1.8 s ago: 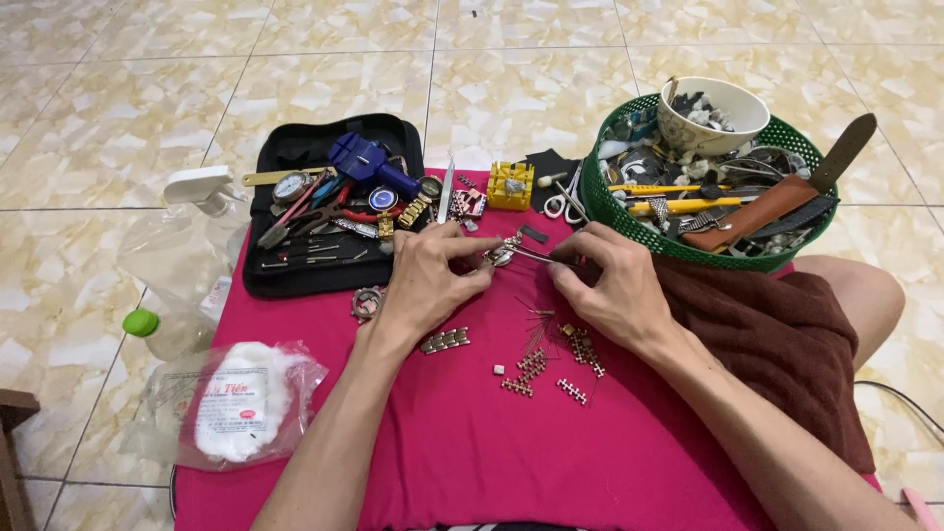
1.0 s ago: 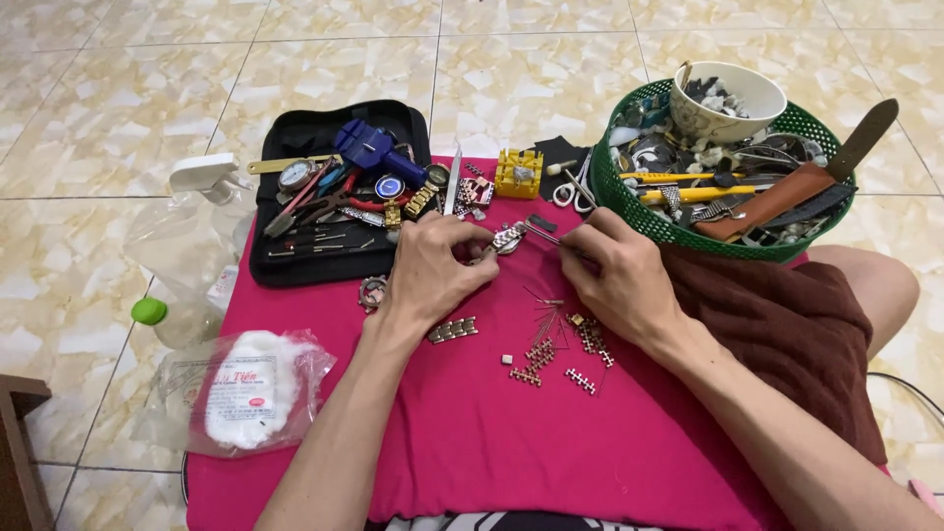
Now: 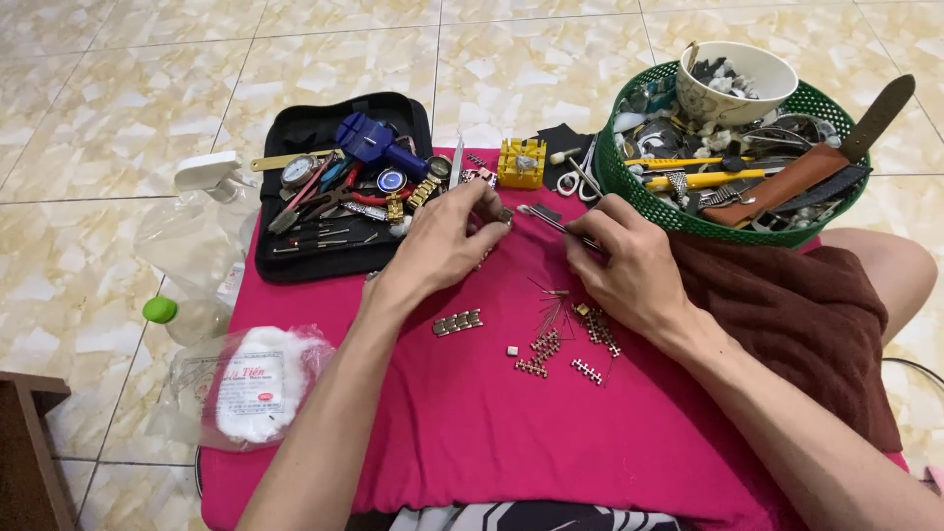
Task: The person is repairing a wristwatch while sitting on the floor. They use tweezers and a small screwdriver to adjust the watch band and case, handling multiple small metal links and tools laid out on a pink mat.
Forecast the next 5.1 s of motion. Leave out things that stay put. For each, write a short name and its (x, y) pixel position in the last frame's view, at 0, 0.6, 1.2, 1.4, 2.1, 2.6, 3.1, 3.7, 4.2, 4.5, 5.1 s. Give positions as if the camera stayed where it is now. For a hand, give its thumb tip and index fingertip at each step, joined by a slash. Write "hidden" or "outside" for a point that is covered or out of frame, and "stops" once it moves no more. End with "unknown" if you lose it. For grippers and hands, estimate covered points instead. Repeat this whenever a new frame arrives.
left hand: (498, 231)/(500, 220) (498, 226)/(505, 203) (499, 216)/(502, 204) (485, 213)/(501, 195) (488, 211)/(503, 193) (480, 193)/(483, 188) (502, 244)/(502, 181) (493, 210)/(500, 199) (493, 219)/(498, 208) (497, 239)/(498, 211) (495, 227)/(497, 204)

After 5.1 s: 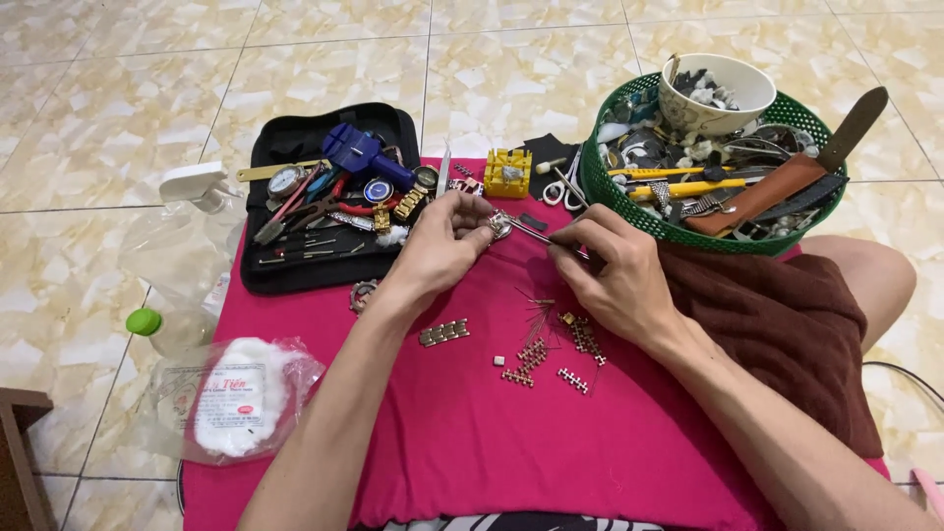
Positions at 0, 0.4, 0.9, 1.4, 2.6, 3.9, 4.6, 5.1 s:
left hand: (487, 235)/(489, 211) (506, 245)/(502, 203) (504, 260)/(509, 179) (426, 166)/(493, 168) (368, 160)/(493, 168) (390, 155)/(493, 168) (413, 163)/(489, 160) (399, 161)/(481, 153)
right hand: (552, 247)/(553, 243) (554, 243)/(555, 236) (550, 255)/(550, 247) (555, 254)/(549, 248) (555, 252)/(549, 250) (571, 234)/(558, 234) stops

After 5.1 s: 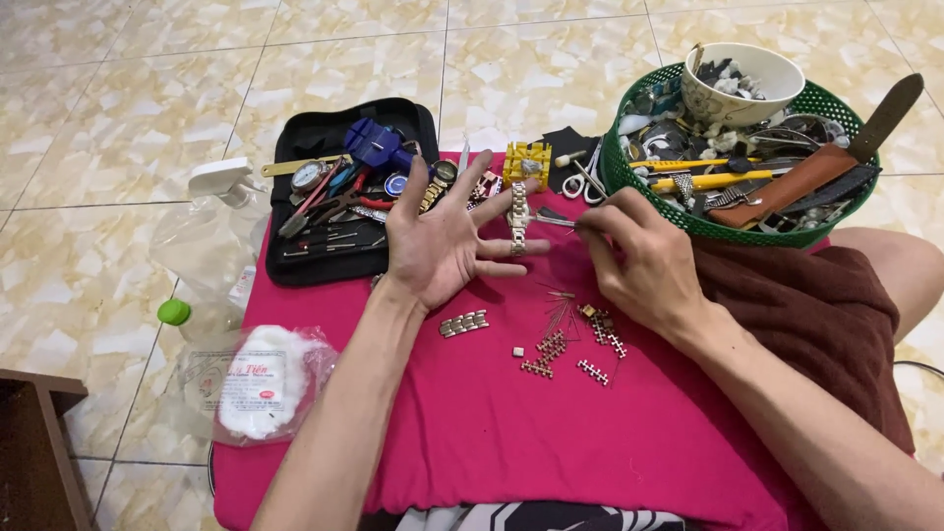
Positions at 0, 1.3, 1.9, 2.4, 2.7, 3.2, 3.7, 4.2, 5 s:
metal link wristwatch: (518, 217) (505, 224) (503, 222) (492, 216) (486, 212) (519, 218) (521, 221) (527, 221) (522, 227)
metal tweezers with cotton tip: (561, 221) (545, 247) (541, 251) (541, 252) (554, 231) (557, 219) (560, 214) (555, 226) (552, 226)
left hand: (413, 156)/(494, 147) (488, 186)/(501, 167) (511, 231)/(491, 207) (494, 210)/(490, 216) (469, 185)/(490, 189) (507, 193)/(520, 182) (508, 256)/(526, 174) (500, 260)/(529, 175) (511, 268)/(528, 184)
right hand: (588, 228)/(580, 224) (567, 250)/(562, 246) (565, 256)/(560, 249) (566, 258)/(561, 249) (577, 237)/(568, 231) (579, 225)/(566, 220) (582, 219)/(571, 214) (579, 233)/(569, 230) (578, 234)/(566, 230)

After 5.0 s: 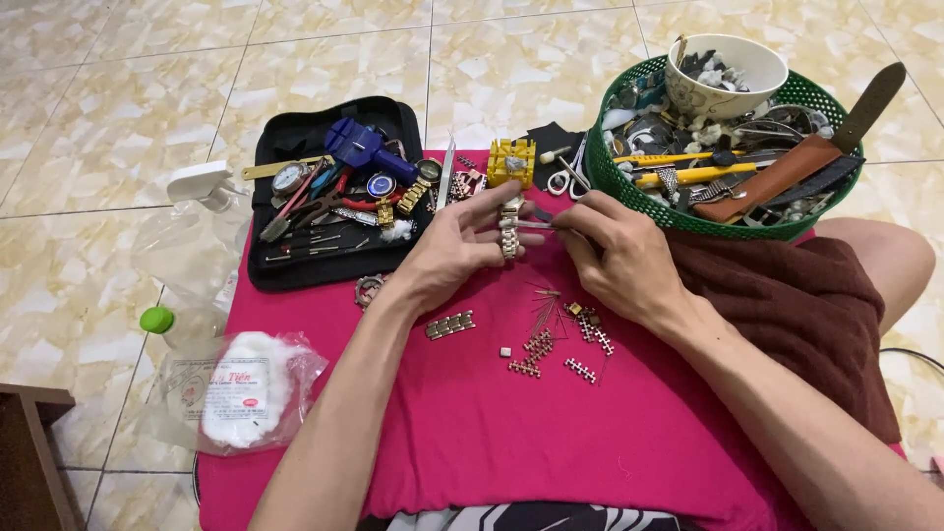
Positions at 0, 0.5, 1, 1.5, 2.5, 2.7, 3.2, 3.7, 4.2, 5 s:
metal link wristwatch: (510, 226) (509, 220) (509, 221) (504, 227) (505, 225) (505, 223) (506, 209) (502, 203) (506, 211) (502, 217)
metal tweezers with cotton tip: (540, 224) (540, 224) (540, 233) (535, 249) (538, 228) (531, 242) (539, 233) (538, 234) (545, 219) (540, 236)
left hand: (500, 267)/(515, 182) (518, 268)/(514, 177) (519, 268)/(516, 177) (506, 274)/(512, 182) (506, 280)/(518, 179) (508, 275)/(520, 181) (508, 247)/(515, 168) (507, 245)/(516, 166) (514, 259)/(512, 174) (513, 261)/(506, 178)
right hand: (567, 231)/(554, 228) (568, 231)/(556, 233) (569, 234)/(561, 239) (562, 246)/(552, 257) (567, 235)/(555, 238) (559, 245)/(551, 249) (563, 239)/(553, 235) (564, 238)/(555, 240) (565, 232)/(557, 227) (569, 239)/(557, 243)

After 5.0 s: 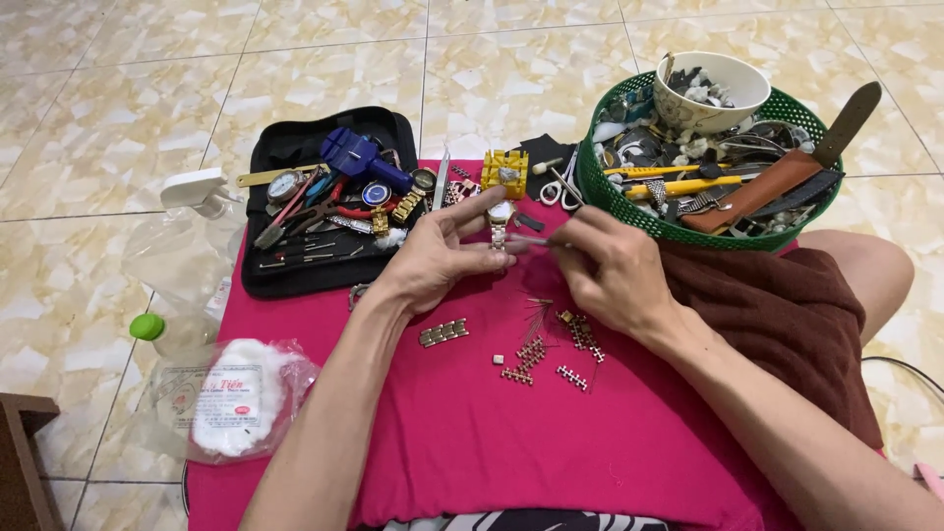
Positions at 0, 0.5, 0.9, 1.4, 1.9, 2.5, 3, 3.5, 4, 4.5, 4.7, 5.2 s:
metal tweezers with cotton tip: (535, 243) (534, 244) (544, 221) (544, 219) (542, 225) (545, 226) (541, 227) (543, 225) (543, 221) (547, 215) (548, 216) (542, 226)
left hand: (509, 268)/(502, 186) (508, 269)/(506, 187) (504, 257)/(508, 189) (502, 260)/(508, 193) (504, 241)/(495, 184) (503, 239)/(503, 200) (508, 239)/(509, 203) (513, 239)/(507, 207) (514, 242)/(507, 209) (510, 237)/(506, 205) (504, 236)/(503, 204) (499, 230)/(502, 186)
right hand: (564, 246)/(552, 250) (560, 248)/(553, 251) (565, 231)/(555, 228) (569, 230)/(558, 228) (561, 237)/(553, 233) (563, 236)/(555, 232) (561, 238)/(555, 233) (561, 236)/(552, 232) (559, 233)/(549, 227) (564, 228)/(556, 223) (561, 231)/(556, 225) (556, 235)/(549, 233)

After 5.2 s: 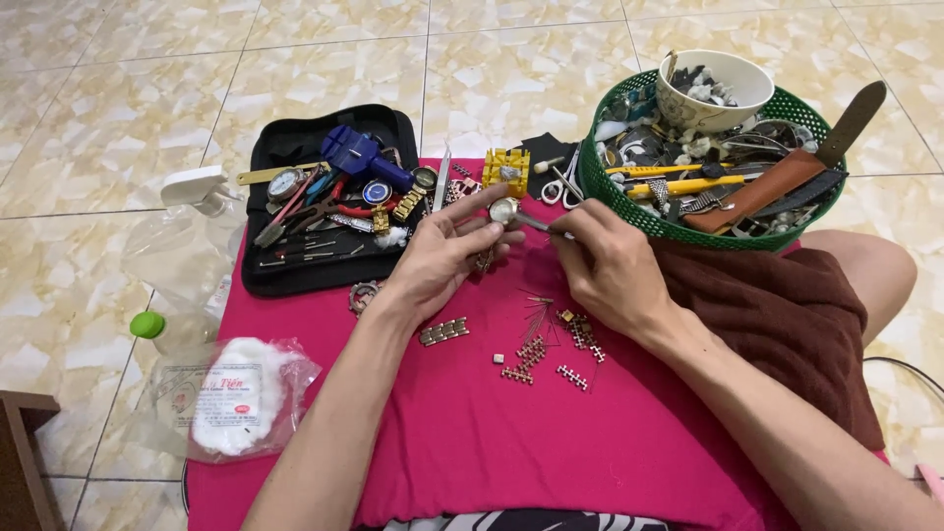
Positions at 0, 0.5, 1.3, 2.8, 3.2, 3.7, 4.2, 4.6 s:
metal link wristwatch: (500, 218) (496, 218) (501, 221) (497, 229) (494, 219) (483, 212) (490, 217) (521, 240)
metal tweezers with cotton tip: (543, 226) (547, 218) (548, 221) (550, 218) (550, 220) (550, 216) (551, 216) (557, 211)
left hand: (500, 230)/(503, 186) (496, 225)/(498, 187) (503, 234)/(501, 201) (498, 222)/(505, 200) (514, 230)/(505, 199) (501, 214)/(491, 186) (507, 230)/(486, 183) (522, 233)/(525, 205)
right hand: (557, 235)/(550, 232) (564, 233)/(560, 227) (564, 233)/(556, 226) (567, 230)/(559, 225) (566, 233)/(560, 227) (567, 228)/(562, 226) (566, 229)/(562, 227) (573, 223)/(568, 219)

